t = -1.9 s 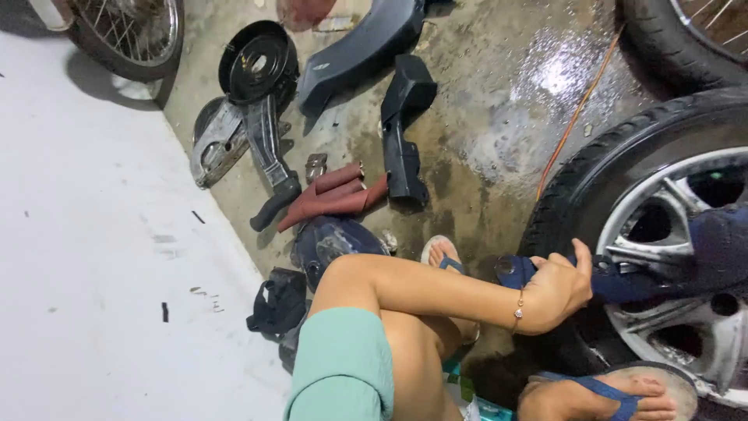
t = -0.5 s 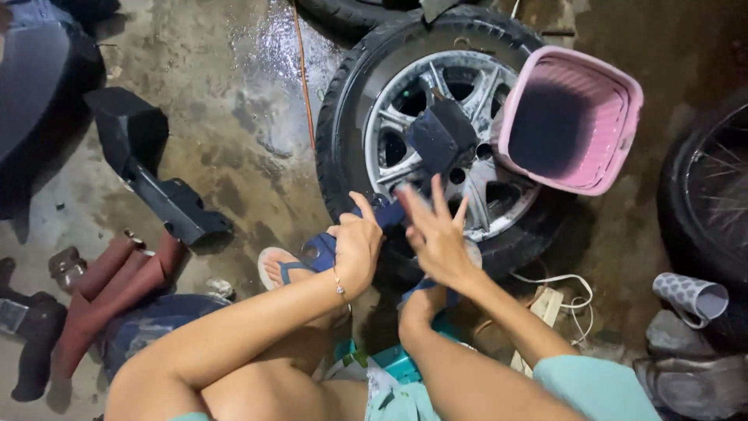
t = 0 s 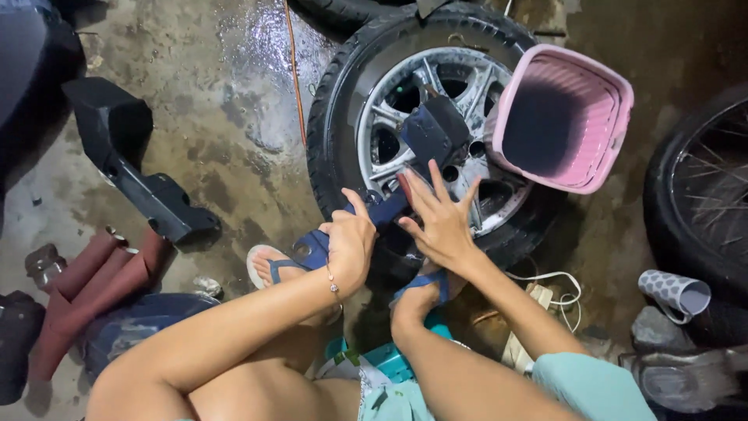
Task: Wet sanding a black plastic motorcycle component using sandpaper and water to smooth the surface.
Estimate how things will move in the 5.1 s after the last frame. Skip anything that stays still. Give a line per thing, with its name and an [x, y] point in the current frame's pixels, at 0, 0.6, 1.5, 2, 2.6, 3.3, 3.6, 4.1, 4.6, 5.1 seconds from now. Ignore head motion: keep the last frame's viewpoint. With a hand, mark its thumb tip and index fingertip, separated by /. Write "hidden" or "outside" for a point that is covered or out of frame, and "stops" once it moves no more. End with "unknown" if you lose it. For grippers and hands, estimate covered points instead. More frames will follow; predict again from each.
folded reddish-brown sandpaper: [406, 188] [413, 204] [414, 200] [406, 187] [413, 202] [460, 166] [445, 166] [410, 188] stops
left hand: [369, 234]/[345, 195] [363, 221]/[345, 194] [374, 232]/[349, 192] [374, 236]/[348, 195] [372, 234]/[346, 193] [375, 234]/[350, 195] [375, 234]/[352, 196] [368, 225]/[352, 195] [354, 221]/[353, 193] [358, 219]/[352, 193]
right hand: [399, 220]/[400, 181] [389, 245]/[411, 190] [391, 232]/[411, 182] [387, 225]/[403, 177] [395, 236]/[411, 190] [467, 183]/[460, 165] [435, 189]/[448, 157] [408, 216]/[412, 180] [417, 203]/[412, 181] [417, 201]/[411, 182]

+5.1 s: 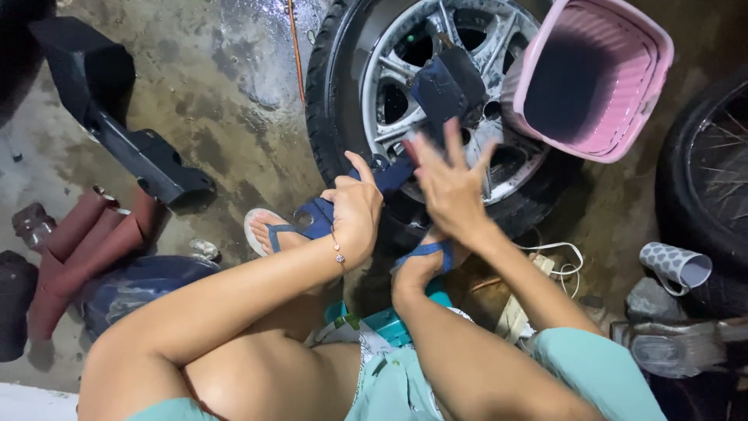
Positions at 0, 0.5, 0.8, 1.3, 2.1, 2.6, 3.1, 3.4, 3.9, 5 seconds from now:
long blue-black plastic motorcycle part: [404, 161] [407, 160] [403, 161] [410, 160] [405, 159] [404, 159] [403, 161] [402, 160] [416, 146] [422, 147]
folded reddish-brown sandpaper: [410, 151] [417, 154] [413, 161] [424, 145] [417, 161] [414, 157] [415, 162] [413, 167] [411, 169] [413, 174]
left hand: [354, 185]/[348, 156] [362, 187]/[348, 155] [372, 199]/[346, 157] [374, 199]/[349, 157] [356, 184]/[346, 153] [371, 196]/[346, 154] stops
right hand: [420, 169]/[413, 147] [423, 173]/[416, 151] [420, 178]/[411, 155] [435, 156]/[428, 136] [428, 176]/[417, 164] [419, 174]/[412, 156] [422, 176]/[414, 161] [422, 179]/[413, 167] stops

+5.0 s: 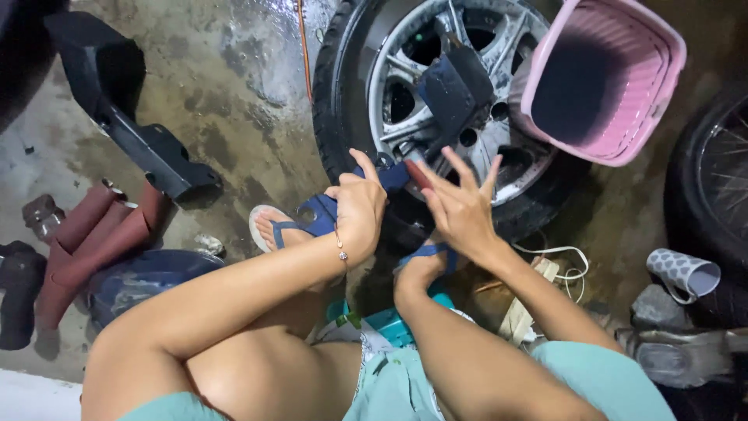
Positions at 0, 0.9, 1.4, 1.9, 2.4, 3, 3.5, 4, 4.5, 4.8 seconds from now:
long blue-black plastic motorcycle part: [428, 147] [411, 163] [418, 157] [418, 154] [445, 137] [464, 114] [455, 101] [458, 121] [445, 129] [453, 119]
folded reddish-brown sandpaper: [417, 174] [420, 161] [494, 129] [456, 113] [555, 115] [575, 124] [582, 121] [574, 104] [583, 71] [507, 111]
left hand: [376, 196]/[352, 154] [376, 198]/[352, 157] [377, 199]/[352, 155] [383, 195]/[353, 156] [377, 195]/[350, 168] [380, 185]/[358, 138] [409, 170]/[368, 135] [407, 179]/[373, 144] [395, 206]/[375, 184] [396, 189]/[378, 148]
right hand: [429, 182]/[423, 165] [426, 175]/[423, 161] [490, 147]/[489, 123] [462, 130]/[461, 106] [557, 130]/[538, 117] [578, 136]/[575, 110] [580, 135]/[576, 118] [568, 112]/[570, 120] [588, 85]/[584, 70] [517, 131]/[511, 119]

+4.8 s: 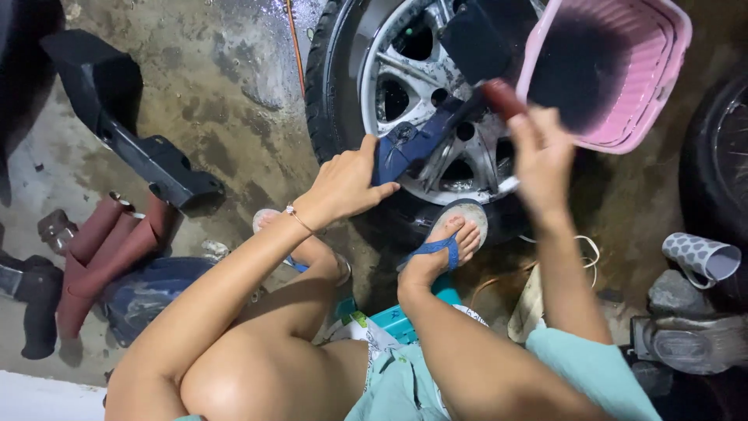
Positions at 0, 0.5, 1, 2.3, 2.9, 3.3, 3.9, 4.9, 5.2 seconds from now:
long blue-black plastic motorcycle part: [449, 112] [448, 110] [444, 109] [442, 64] [440, 57] stops
folded reddish-brown sandpaper: [505, 101] [405, 144] [441, 131] [464, 85] [446, 81] [394, 103] [411, 95] [398, 106] [423, 76]
left hand: [393, 189]/[372, 146] [380, 213]/[360, 163] [380, 203]/[366, 156] [363, 159]/[355, 115] [377, 142]/[351, 70] [367, 142]/[358, 73] stops
right hand: [517, 121]/[510, 108] [421, 162]/[413, 133] [441, 143]/[445, 135] [450, 88]/[457, 78] [436, 94]/[443, 79] [405, 123]/[397, 102] [421, 113]/[417, 85] [420, 118]/[406, 89] [431, 105]/[427, 79]

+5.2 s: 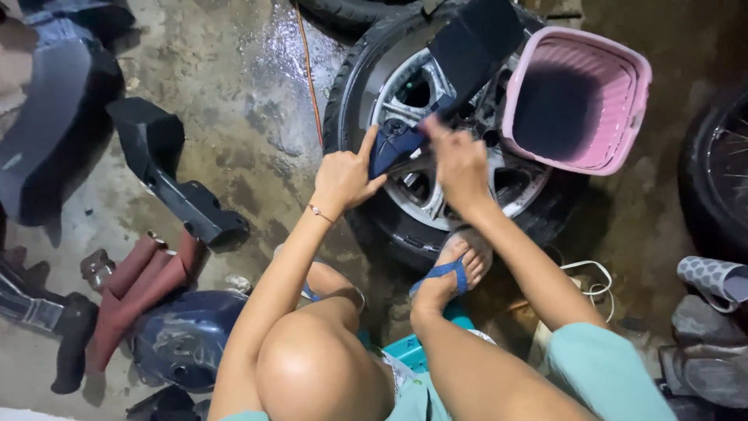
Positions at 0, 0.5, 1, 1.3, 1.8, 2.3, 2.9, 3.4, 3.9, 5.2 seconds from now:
folded reddish-brown sandpaper: [428, 125] [402, 150] [401, 145] [399, 154] [407, 145] [418, 132] [451, 130] [446, 129] [421, 117] [404, 147]
right hand: [436, 148]/[431, 127] [423, 152]/[411, 131] [417, 161]/[406, 138] [419, 160]/[404, 136] [424, 160]/[410, 138] [419, 150]/[411, 129] [452, 134]/[452, 115] [438, 143]/[449, 114] [402, 140]/[420, 117] [417, 159]/[415, 138]

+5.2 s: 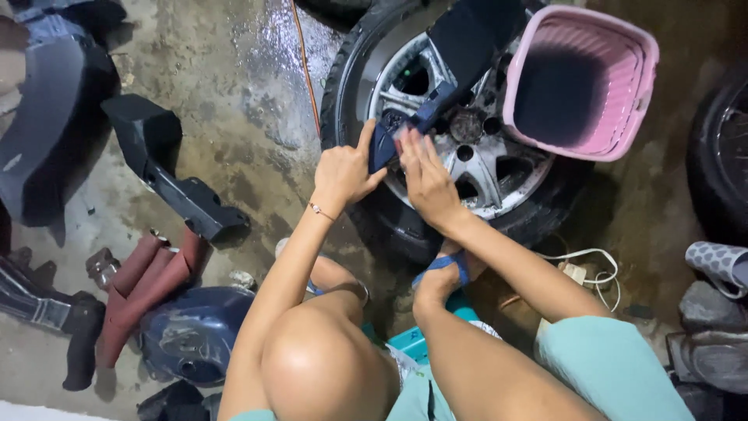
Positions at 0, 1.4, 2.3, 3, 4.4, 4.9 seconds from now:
folded reddish-brown sandpaper: [401, 143] [398, 146] [392, 150] [388, 159] [417, 125] [400, 142]
right hand: [414, 155]/[411, 133] [414, 156]/[407, 134] [405, 160]/[399, 139] [406, 165]/[397, 146] [420, 145]/[418, 128] [416, 146]/[411, 126]

